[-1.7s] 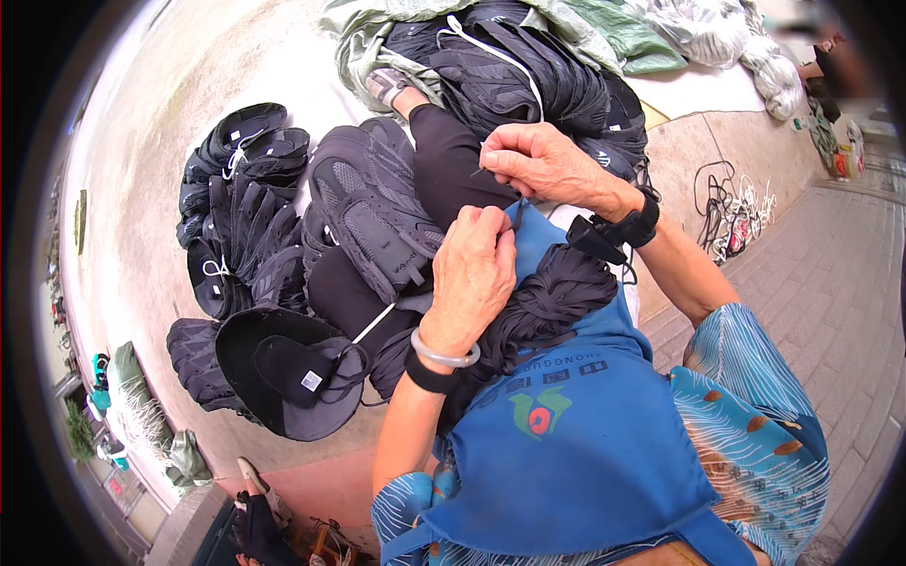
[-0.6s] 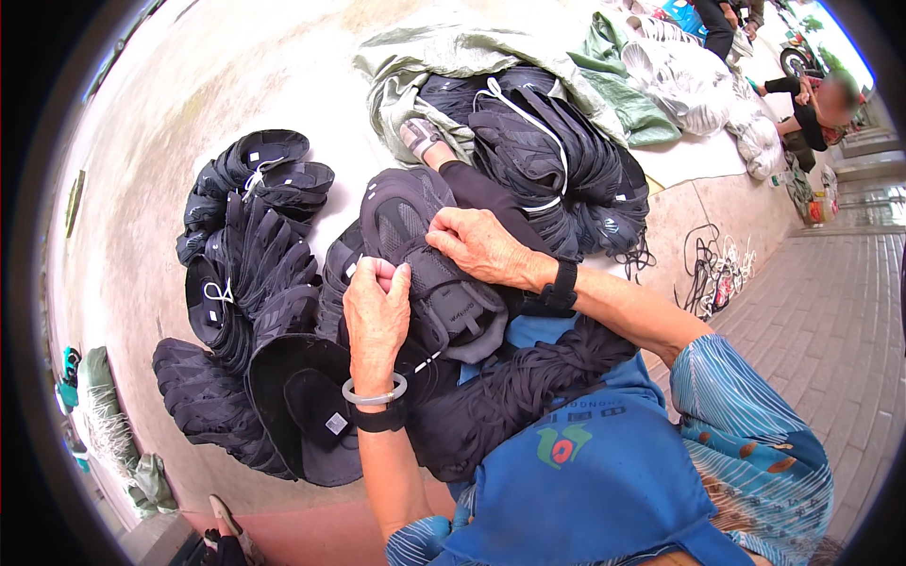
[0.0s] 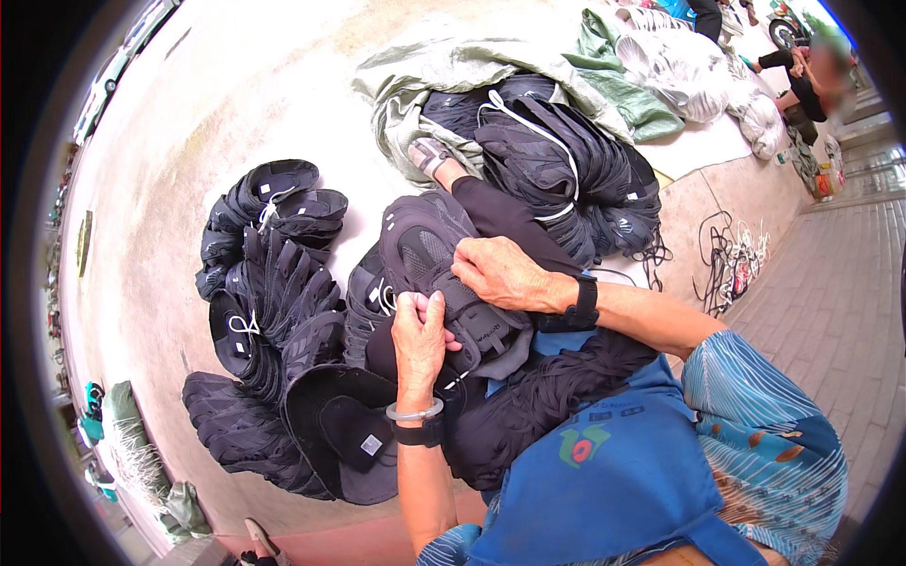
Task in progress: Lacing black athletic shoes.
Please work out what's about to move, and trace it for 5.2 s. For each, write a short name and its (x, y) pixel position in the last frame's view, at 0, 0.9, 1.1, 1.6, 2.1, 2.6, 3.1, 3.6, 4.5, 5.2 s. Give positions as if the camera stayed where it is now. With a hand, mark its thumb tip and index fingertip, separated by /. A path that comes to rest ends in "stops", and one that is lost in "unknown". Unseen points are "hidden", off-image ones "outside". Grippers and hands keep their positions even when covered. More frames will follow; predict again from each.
black athletic shoe upper: (446, 283) (447, 282) (448, 283) (454, 270) (440, 273) (443, 269) (444, 262) (456, 275) (505, 274) (499, 306)
black shoelace: (442, 280) (444, 277) (444, 277) (446, 264) (420, 276) (421, 270) (415, 277) (391, 305) hidden (453, 338)
left hand: (438, 293)/(433, 309) (433, 284)/(429, 308) (433, 287)/(430, 307) (433, 282)/(428, 301) (419, 289)/(415, 302) (424, 289)/(414, 283) (426, 288)/(418, 289) (393, 315)/(400, 321) (433, 331)/(433, 329) (474, 339)/(489, 354)
right hand: (455, 268)/(469, 266) (453, 265)/(463, 271) (452, 268)/(458, 279) (456, 262)/(456, 258) (444, 275)/(437, 268) (442, 275)/(435, 266) (430, 289)/(426, 277) (410, 325)/(411, 317) (436, 329)/(413, 321) (479, 329)/(458, 324)

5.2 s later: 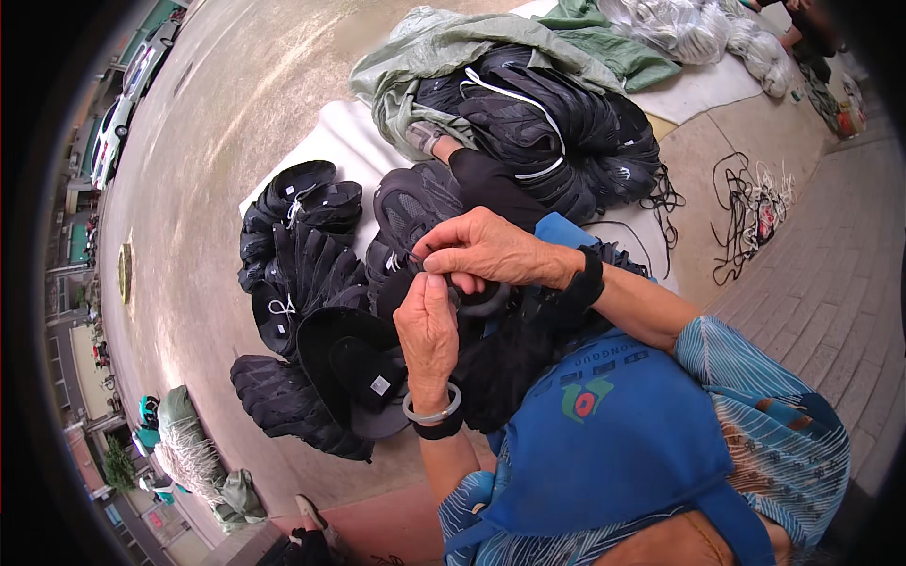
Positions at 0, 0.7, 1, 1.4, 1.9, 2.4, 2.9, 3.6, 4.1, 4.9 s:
black athletic shoe upper: (429, 233) (429, 233) (447, 237) (453, 235) (448, 245) (553, 211) (553, 211) (553, 211) (553, 211) (428, 232)
black shoelace: (422, 269) (438, 280) (355, 318) (339, 369) (352, 384) (450, 222) (470, 221) (739, 144) (555, 154) (426, 242)
left hand: (437, 268)/(460, 285) (439, 288)/(451, 290) (250, 433)/(257, 421) outside outside (447, 243)/(461, 239) (460, 219)/(487, 198) (294, 410)/(306, 385) (341, 376)/(332, 363) (423, 267)/(416, 266)
right hand: (437, 257)/(428, 258) (430, 263)/(426, 273) (496, 289)/(498, 275) (558, 339)/(553, 316) (527, 314)/(517, 292) (481, 252)/(461, 229) (486, 216)/(473, 218) (749, 66)/(740, 65) (597, 122)/(582, 118) (454, 225)/(448, 218)

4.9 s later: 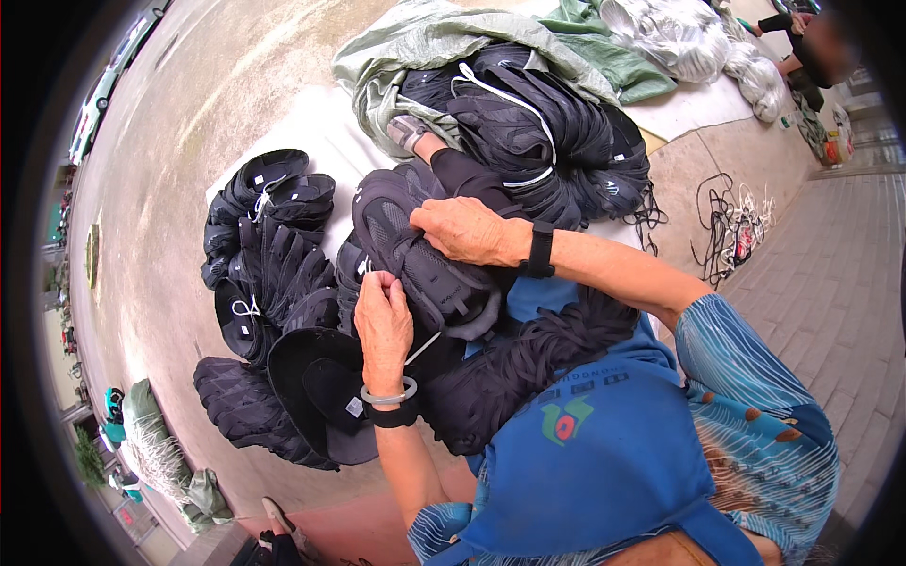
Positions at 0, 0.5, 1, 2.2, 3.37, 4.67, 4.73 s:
black athletic shoe upper: (422, 258) (418, 256) (421, 262) (423, 256) (462, 228) (467, 216) (470, 216)
black shoelace: (403, 248) (402, 238) (404, 247) (407, 237) (405, 244) (417, 232) (417, 232)
left hand: (399, 276)/(391, 274) (373, 251)/(368, 252) (389, 276)/(392, 274) (384, 250)/(377, 255) (386, 242)/(378, 251) (431, 246)/(413, 254) (432, 246)/(417, 253)
right hand: (436, 230)/(430, 223) (438, 222)/(430, 216) (438, 236)/(433, 230) (434, 216)/(438, 215) (433, 254)/(441, 224) (430, 258)/(427, 244) (429, 257)/(427, 244)

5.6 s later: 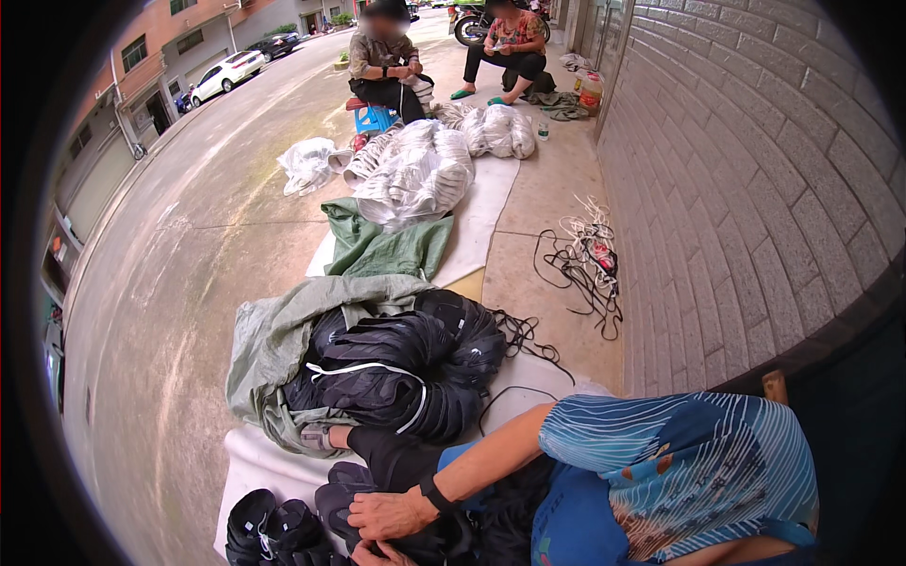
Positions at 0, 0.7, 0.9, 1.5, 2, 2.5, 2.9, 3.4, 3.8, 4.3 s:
black athletic shoe upper: (361, 521) (357, 519) (353, 518) (358, 519) (357, 518) (364, 523) (393, 522) stops
black shoelace: (357, 535) (362, 542) (359, 541) (370, 547) (370, 550) (377, 559) (353, 536) (406, 486) (393, 496) (372, 531)
left hand: (379, 537)/(367, 539) (388, 539)/(365, 543) (391, 535)/(366, 538) (382, 545)/(363, 543) (382, 555)/(365, 544) (382, 553)/(373, 557) (410, 542)/(382, 549) (412, 541)/(382, 548) (407, 543)/(384, 547) (364, 529)/(377, 541)
right hand: (379, 540)/(374, 534) (384, 548)/(379, 540) (378, 545)/(375, 536) (379, 543)/(377, 533) (379, 546)/(377, 535) (395, 559)/(395, 549) (344, 536)/(344, 532) (417, 358)/(446, 357) (407, 416)/(407, 409) (386, 530)/(384, 526)

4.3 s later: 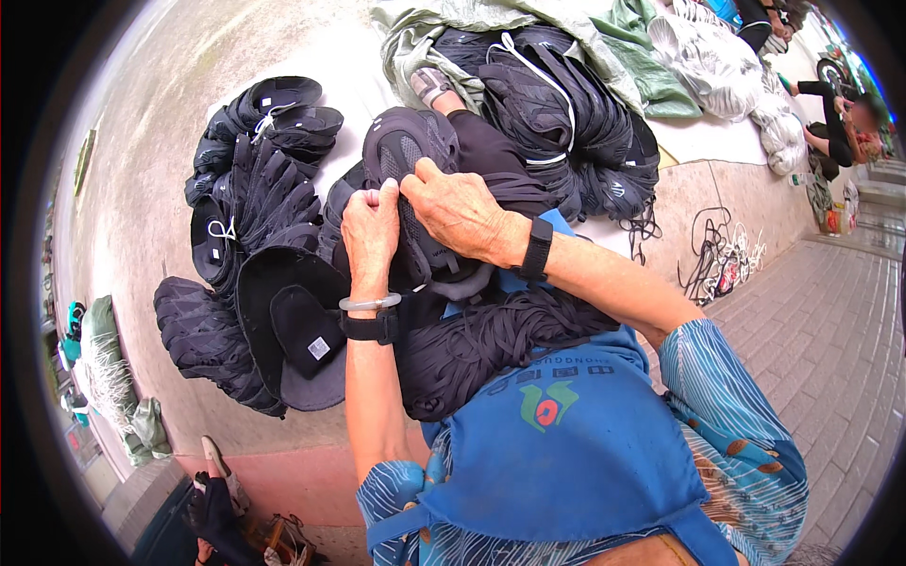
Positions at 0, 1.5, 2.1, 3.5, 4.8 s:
black athletic shoe upper: (420, 205) (426, 206) (432, 204) (435, 200) (455, 198)
black shoelace: (399, 191) (419, 254) (415, 214) (443, 321) (596, 219)
left hand: (392, 182)/(381, 205) (369, 192)/(379, 212) (408, 241)/(421, 252) (423, 234)/(434, 242) (261, 266)/(269, 304)
right hand: (418, 205)/(423, 198) (488, 354)/(492, 343) (458, 204)/(461, 192) (499, 414)/(514, 388) (730, 152)/(687, 138)

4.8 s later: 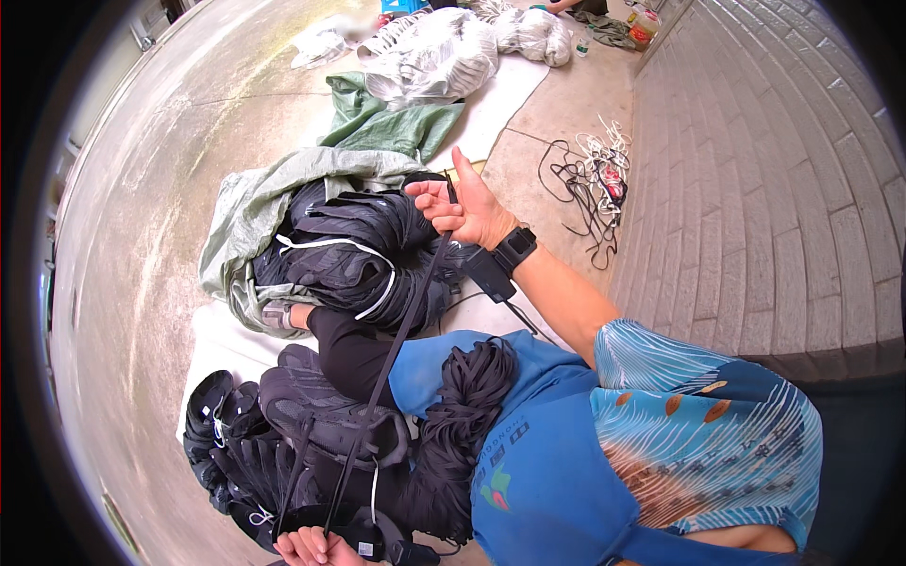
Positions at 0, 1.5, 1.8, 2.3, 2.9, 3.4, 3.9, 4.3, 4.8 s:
black athletic shoe upper: (328, 417) (320, 433) (318, 424) (317, 439) (315, 440) (318, 439) (296, 464) stops
black shoelace: (389, 361) (337, 448) (331, 441) (327, 468) (351, 448) (344, 460) (362, 455) (314, 449) (309, 428)
left hand: (277, 541)/(295, 556) (358, 472)/(340, 465) (359, 454)/(322, 451) (355, 486)/(326, 470) (357, 467)/(318, 457) (346, 466)/(355, 455) (393, 465)/(416, 459) outside unknown
right hand: (458, 145)/(414, 190) (346, 452)/(348, 442) (341, 447)/(344, 438) (341, 467)/(341, 461) (369, 443)/(371, 437) (422, 505)/(413, 499) (340, 450)/(351, 462) (340, 364)/(348, 368) (362, 262)/(365, 262)

